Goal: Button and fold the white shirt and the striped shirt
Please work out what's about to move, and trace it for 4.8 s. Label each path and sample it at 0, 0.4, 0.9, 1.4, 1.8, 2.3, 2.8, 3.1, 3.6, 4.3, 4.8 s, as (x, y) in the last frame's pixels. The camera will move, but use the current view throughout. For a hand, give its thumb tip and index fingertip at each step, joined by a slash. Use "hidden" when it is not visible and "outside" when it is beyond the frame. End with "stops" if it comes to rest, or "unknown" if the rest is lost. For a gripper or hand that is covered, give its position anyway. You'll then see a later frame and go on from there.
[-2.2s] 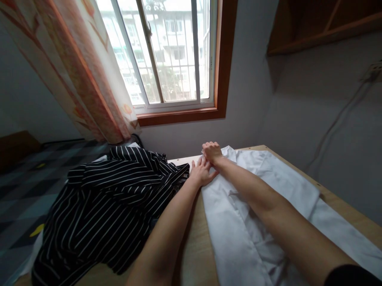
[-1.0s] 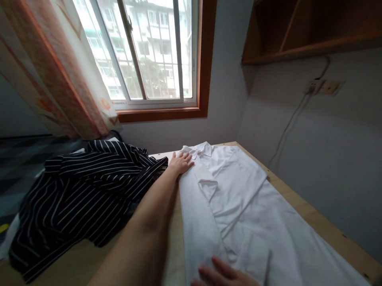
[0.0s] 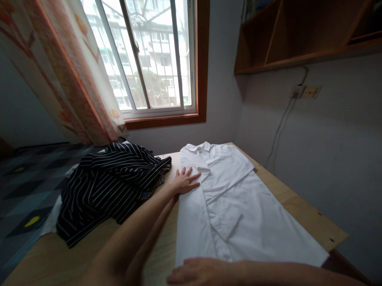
white collared shirt: (230, 211) (230, 211) (227, 207) (211, 209) (209, 217) (207, 221) (206, 220) (205, 217) (205, 206) (202, 196) (204, 198)
left hand: (200, 184)/(200, 174) (213, 197)/(212, 182) (213, 202)/(211, 186) unknown
right hand: outside (247, 165)/(250, 163) (236, 162)/(232, 156) (203, 171)/(203, 165) (263, 282)/(245, 261) outside/(240, 277) (239, 252)/(240, 262) (211, 281)/(207, 276) (200, 175)/(201, 166) (204, 153)/(207, 149) (215, 157)/(215, 154)

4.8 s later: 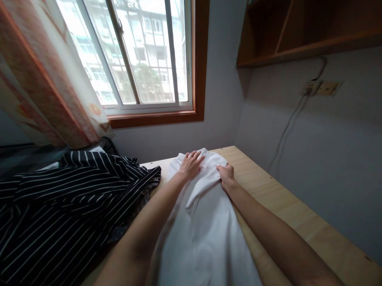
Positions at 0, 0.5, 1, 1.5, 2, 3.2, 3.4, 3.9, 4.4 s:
white collared shirt: (203, 222) (202, 219) (200, 221) (200, 223) (201, 226) (202, 225) (200, 225) (201, 226) (198, 233)
left hand: (199, 167)/(205, 160) (195, 149)/(195, 151) (202, 162)/(202, 163) (202, 182)/(198, 168) (186, 191)/(185, 177) unknown

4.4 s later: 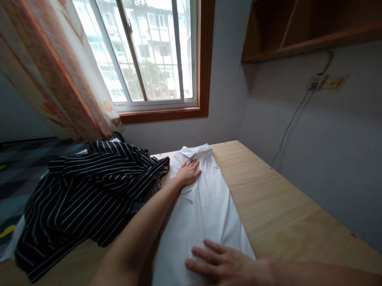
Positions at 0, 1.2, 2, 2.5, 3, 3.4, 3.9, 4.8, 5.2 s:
white collared shirt: (203, 211) (203, 208) (200, 218) (205, 234) (217, 265) (206, 205) (206, 209) (206, 209) (206, 205)
left hand: (200, 171)/(200, 162) (204, 167)/(201, 157) outside/(201, 272) unknown
right hand: outside (203, 163)/(204, 157) outside/(228, 264) unknown

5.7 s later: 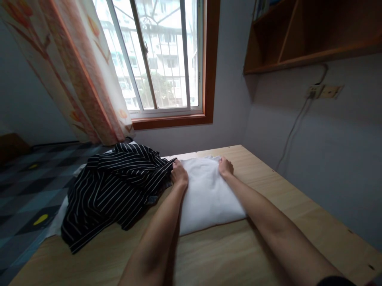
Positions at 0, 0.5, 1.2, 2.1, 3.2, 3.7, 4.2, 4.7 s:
white collared shirt: (208, 195) (208, 195) (210, 192) (209, 190) (244, 162) (246, 165) stops
black shirt with white stripes: (115, 188) (115, 188) (115, 188) (115, 188) (115, 188) (115, 188) (121, 188) (194, 223)
left hand: (180, 165)/(181, 162) (204, 175)/(201, 166) (200, 174)/(194, 167) (205, 221)/(200, 196) (250, 181)/(237, 168) (176, 180)/(172, 164) (124, 159)/(124, 155) (250, 248)/(252, 230)
right hand: (220, 161)/(219, 161) (204, 166)/(204, 160) (218, 184)/(219, 173) (219, 215)/(211, 195) (253, 179)/(254, 171) (253, 180)/(257, 174) (254, 182)/(257, 176) (237, 197)/(229, 182)

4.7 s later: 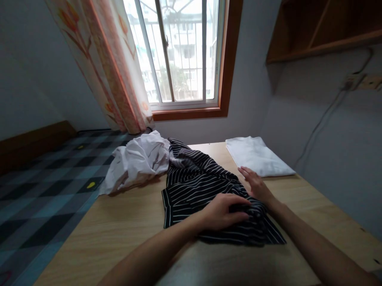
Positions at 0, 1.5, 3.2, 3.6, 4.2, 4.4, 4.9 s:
black shirt with white stripes: (206, 195) (173, 182) (241, 158) (239, 142) (233, 192) (232, 192) (227, 193)
right hand: (245, 183)/(238, 169) (261, 169)/(262, 173) (365, 96)/(338, 99) (337, 146)/(326, 144) (294, 193)/(297, 182) (286, 198)/(283, 189) (250, 202)/(237, 192)

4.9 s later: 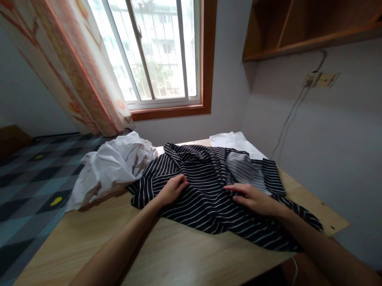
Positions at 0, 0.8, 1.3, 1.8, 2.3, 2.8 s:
black shirt with white stripes: (212, 191) (216, 196) (189, 196) (183, 218) (186, 220) (188, 217)
left hand: (189, 182)/(186, 186) (193, 154)/(194, 155) unknown
right hand: (233, 197)/(222, 188) (239, 199)/(234, 189) (262, 194)/(261, 190) (220, 164)/(221, 154) (222, 149)/(219, 148) (270, 162)/(272, 162)

